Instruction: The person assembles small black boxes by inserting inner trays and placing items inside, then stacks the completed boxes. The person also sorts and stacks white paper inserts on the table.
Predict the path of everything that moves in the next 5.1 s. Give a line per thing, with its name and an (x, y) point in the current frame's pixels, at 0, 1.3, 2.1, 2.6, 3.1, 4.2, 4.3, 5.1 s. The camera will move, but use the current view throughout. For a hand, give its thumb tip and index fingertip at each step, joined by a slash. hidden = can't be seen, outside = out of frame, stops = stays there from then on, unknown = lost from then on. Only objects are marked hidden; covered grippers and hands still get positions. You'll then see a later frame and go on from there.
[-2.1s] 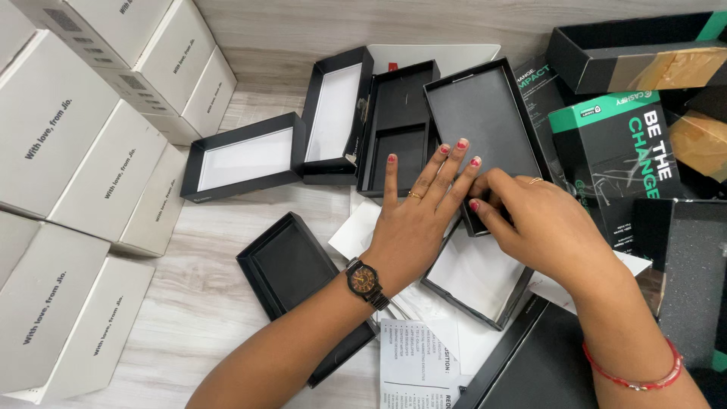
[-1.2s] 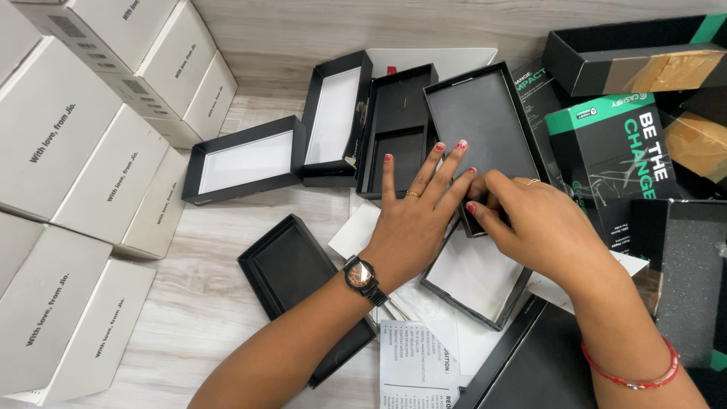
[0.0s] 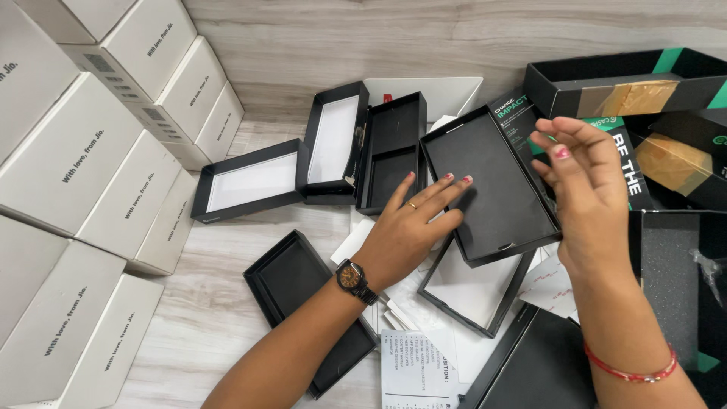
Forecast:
black box tray with pull tab: (488, 185) (529, 173) (403, 253) (590, 170) (567, 164) (546, 167) (520, 180) (429, 181)
taped 'Big Impact' box base: (250, 180) (266, 143) (457, 233) (435, 307) (409, 340) stops
white-lined box half with torn corner: (335, 136) (335, 136) (335, 136) (335, 136) (335, 120) (364, 257) stops
left hand: (443, 222)/(450, 222) (232, 134)/(244, 130) (416, 210)/(434, 201) (451, 237)/(438, 209) (339, 159)/(331, 153) (326, 169)/(318, 152) (338, 170)/(333, 155) (377, 161)/(428, 167)
right hand: (558, 149)/(560, 124) (578, 140)/(549, 134) (433, 250)/(476, 166) (570, 176)/(636, 108) (558, 164)/(589, 115) (526, 180)/(580, 121) (514, 181)/(551, 125) (630, 208)/(693, 168)

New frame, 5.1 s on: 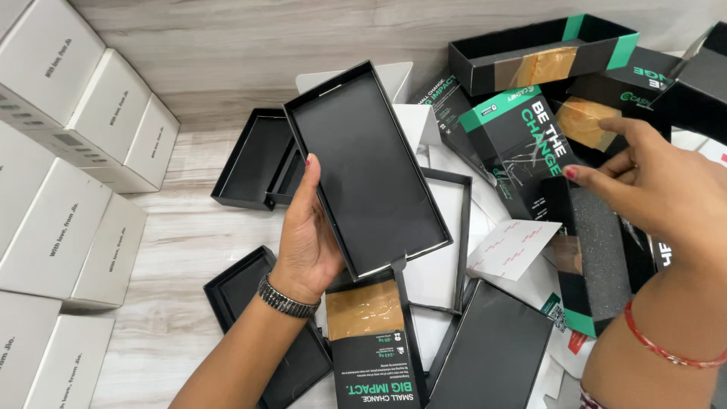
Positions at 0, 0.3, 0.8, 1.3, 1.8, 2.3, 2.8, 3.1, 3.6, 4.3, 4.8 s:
black box tray with pull tab: (368, 170) (376, 172) (375, 172) (395, 189) (411, 231) (395, 221) (378, 197) (371, 194) hidden hidden hidden
Cashify lid with brown and clear tape: (591, 252) (592, 257) (599, 211) (532, 216) (453, 221) (423, 215) (412, 223) (399, 225) (399, 220) (398, 217) (399, 162)
left hand: (311, 157)/(367, 156) (326, 163)/(372, 160) (321, 161)/(368, 153) (360, 178)/(394, 165) (409, 219)/(426, 197) (394, 213)/(416, 201) (382, 213)/(420, 208) (381, 217)/(423, 202) (409, 224)/(417, 203) (382, 204)/(391, 190) (287, 140)/(308, 128)
right hand: (567, 173)/(619, 126) (577, 186)/(582, 177) (587, 143)/(593, 124) unknown

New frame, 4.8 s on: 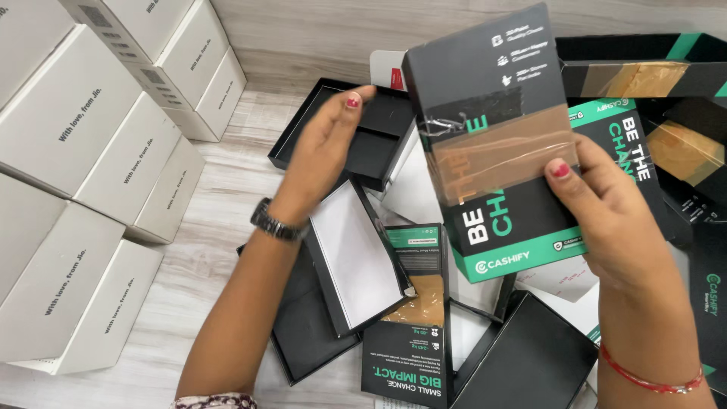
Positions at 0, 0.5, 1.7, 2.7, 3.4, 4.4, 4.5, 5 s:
Cashify lid with brown and clear tape: (498, 145) (487, 133) (363, 66) (270, 105) (278, 111) stops
Cashify lid with tan tape: (638, 66) (638, 66) (638, 66) (638, 66) (638, 66) (507, 104) (436, 144) (425, 146)
plain black box tray: (304, 123) (335, 131) (351, 149) (358, 137) (342, 150) (484, 152) stops
left hand: (349, 108)/(366, 100) (358, 168)/(339, 141) (379, 186)/(366, 153) (373, 187)/(362, 155) (361, 181)/(347, 148) (378, 128)/(452, 148) (366, 129)/(445, 144) (384, 136)/(448, 138)
right hand: (552, 166)/(531, 145) (543, 148)/(522, 128) (387, 67)/(403, 29) (293, 141)/(263, 102) (334, 100)/(314, 75) (529, 185)/(529, 181) (491, 216)/(484, 212) outside

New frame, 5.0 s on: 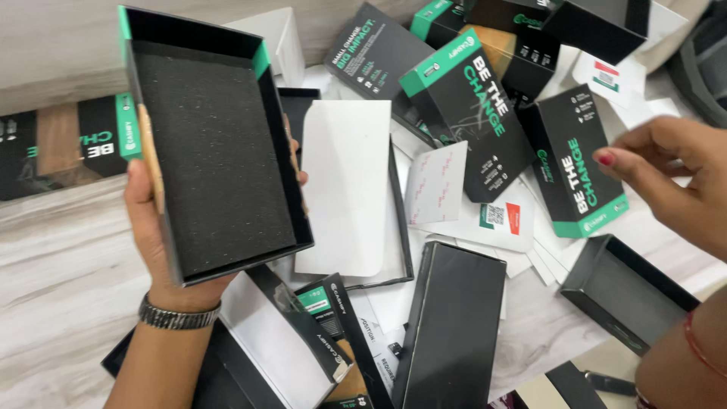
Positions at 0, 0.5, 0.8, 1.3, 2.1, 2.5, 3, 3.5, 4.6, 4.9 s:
Cashify lid with tan tape: (216, 148) (214, 158) (226, 152) (225, 151) (231, 154) (231, 173) (274, 182) (239, 168) (233, 178) (231, 183)
untaped Cashify lid: (630, 295) (638, 278) (639, 73) (397, 36) stops
black Cashify box base: (452, 327) (452, 327) (452, 327) (452, 327) (522, 314) (266, 169) (269, 202) (278, 188) (245, 172) (246, 174)
left hand: (134, 168)/(247, 123) (138, 172)/(245, 123) (144, 166)/(254, 126) (148, 170)/(253, 135) (161, 166)/(267, 137) (211, 175)/(290, 165) (265, 197)/(284, 152) (233, 185)/(269, 153) (223, 189)/(256, 144) (231, 194)/(259, 150)
right hand: (596, 165)/(606, 161) (589, 294)/(616, 294) (587, 191)/(631, 139) (496, 243)/(508, 217) (516, 242)/(537, 209) (364, 255)/(390, 227) (314, 272)/(342, 146) (334, 243)/(357, 136) (297, 225)/(310, 130) (288, 222)/(295, 135)

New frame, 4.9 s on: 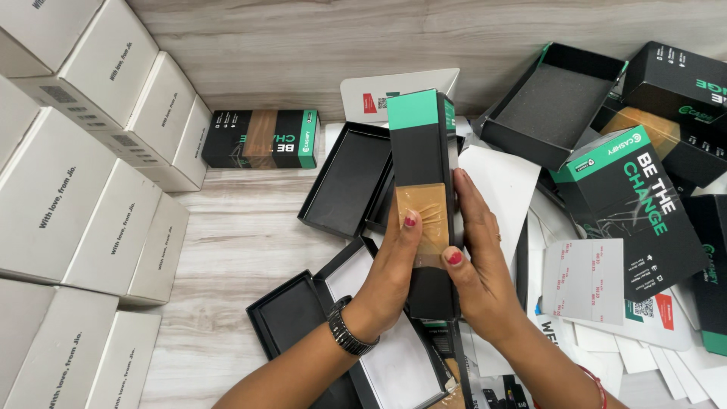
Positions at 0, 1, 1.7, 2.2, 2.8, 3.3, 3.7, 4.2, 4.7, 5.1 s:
Cashify lid with tan tape: (421, 207) (330, 199) (192, 152) (204, 138) (227, 129) stops
untaped Cashify lid: (551, 102) (551, 102) (551, 102) (551, 102) (551, 102) (551, 102) (546, 106) (604, 172) (491, 236) (454, 220)
plain black box tray: (346, 180) (346, 180) (346, 180) (346, 180) (283, 188) (238, 156) (346, 151) (346, 149) (416, 245) (374, 200)
left hand: (406, 214)/(418, 181) (346, 171)/(363, 172) (239, 159)/(242, 165) (255, 161)/(232, 157) (305, 176)/(286, 177) (299, 156)/(297, 153) (351, 167)/(362, 168) (352, 161)/(366, 145) (430, 218)/(454, 202) (404, 202)/(425, 186)
right hand: (448, 251)/(463, 178) (445, 242)/(446, 192) (408, 237)/(405, 206) (404, 240)/(399, 214) (401, 245)/(396, 218) (487, 190)/(482, 159) (542, 177)/(569, 152) (711, 142)/(665, 144) (509, 168)/(525, 152) (450, 240)/(463, 161)

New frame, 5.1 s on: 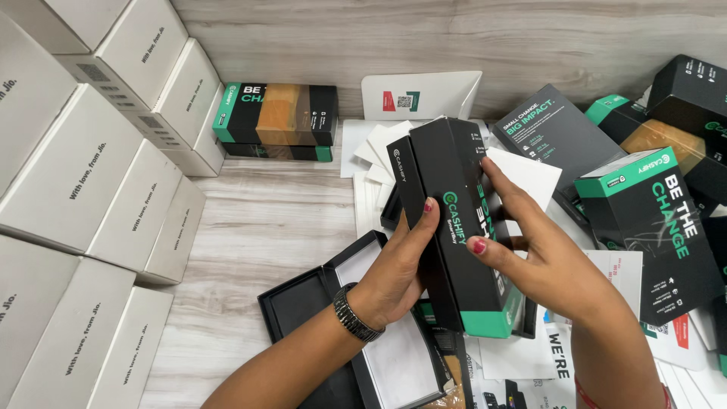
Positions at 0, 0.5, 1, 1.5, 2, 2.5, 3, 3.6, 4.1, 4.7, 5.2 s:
untaped Cashify lid: (468, 225) (464, 225) (453, 227) (435, 232) (403, 176) (356, 124) (266, 121) (270, 107) (262, 102) stops
plain black box tray: (409, 193) (399, 189) (393, 181) hidden hidden hidden hidden hidden hidden hidden hidden
left hand: (430, 200)/(447, 187) (417, 203)/(437, 192) (409, 199)/(424, 189) (400, 204)/(443, 191) (355, 169)/(390, 165) (363, 154)/(374, 153) (277, 137)/(263, 150) (332, 169)/(303, 125) (313, 168)/(304, 125) (334, 184)/(336, 148) (336, 181)/(332, 164)
right hand: (473, 241)/(488, 164) (471, 240)/(482, 165) (469, 241)/(476, 164) (430, 254)/(456, 173) (476, 215)/(468, 194) (486, 196)/(485, 161) (437, 221)/(441, 187) (432, 225)/(439, 189) (427, 228)/(424, 200) (425, 232)/(421, 205) (427, 233)/(422, 207)

